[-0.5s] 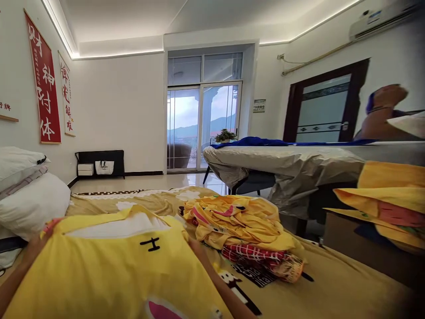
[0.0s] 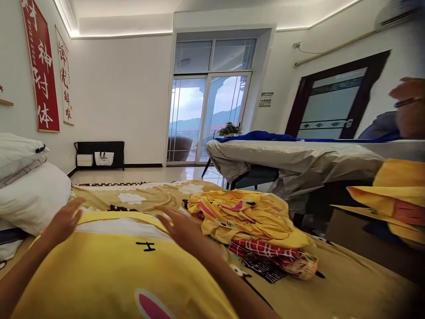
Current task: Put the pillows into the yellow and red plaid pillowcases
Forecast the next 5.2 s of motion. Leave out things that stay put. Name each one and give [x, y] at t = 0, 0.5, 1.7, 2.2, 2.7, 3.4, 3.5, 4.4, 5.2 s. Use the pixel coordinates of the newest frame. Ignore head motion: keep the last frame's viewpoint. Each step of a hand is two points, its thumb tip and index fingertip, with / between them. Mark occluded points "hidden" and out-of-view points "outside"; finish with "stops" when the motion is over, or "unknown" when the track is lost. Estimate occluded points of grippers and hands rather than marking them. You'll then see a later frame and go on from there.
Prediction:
white pillow in yellow cartoon pillowcase: [120, 266] [113, 280] [104, 281] [95, 270] [93, 291] [100, 271] [102, 270] [107, 268] [112, 254]
left hand: [80, 221]/[85, 209] [105, 241]/[107, 234] [47, 211]/[59, 205] [31, 206]/[47, 197] [38, 239]/[50, 231] [144, 231]/[147, 224] [147, 231]/[150, 224] [162, 234]/[164, 223] [167, 234]/[170, 224]
right hand: [160, 227]/[154, 220] [130, 243]/[130, 232] [175, 226]/[168, 215] [169, 203]/[157, 183] [156, 257]/[142, 236] [159, 216]/[155, 217] [160, 217]/[154, 217] [168, 219]/[162, 218] [172, 220]/[162, 216]

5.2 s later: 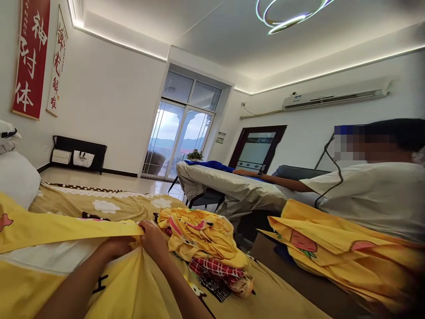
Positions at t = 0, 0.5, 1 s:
white pillow in yellow cartoon pillowcase: [76, 270] [67, 269] [63, 259]
left hand: [139, 249]/[143, 237] [132, 267]/[134, 263] [142, 309]/[140, 268]
right hand: [147, 235]/[138, 230] [143, 235]/[135, 226] [133, 224]/[131, 231]

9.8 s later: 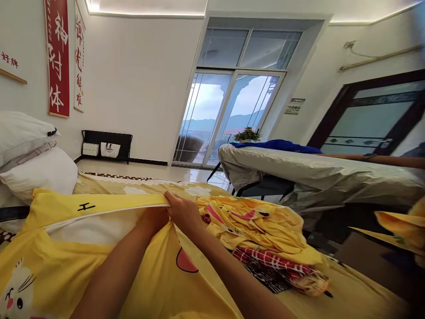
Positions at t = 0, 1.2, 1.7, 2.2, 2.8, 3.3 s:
white pillow in yellow cartoon pillowcase: [106, 261] [106, 240] [100, 243] [110, 241] [101, 249] [105, 248]
left hand: [166, 211]/[169, 206] [169, 228]/[170, 218] [146, 250]/[144, 256] [141, 289]/[143, 275] [186, 309]/[193, 310] [188, 298]/[189, 294]
right hand: [173, 204]/[167, 203] [178, 214]/[171, 214] unknown

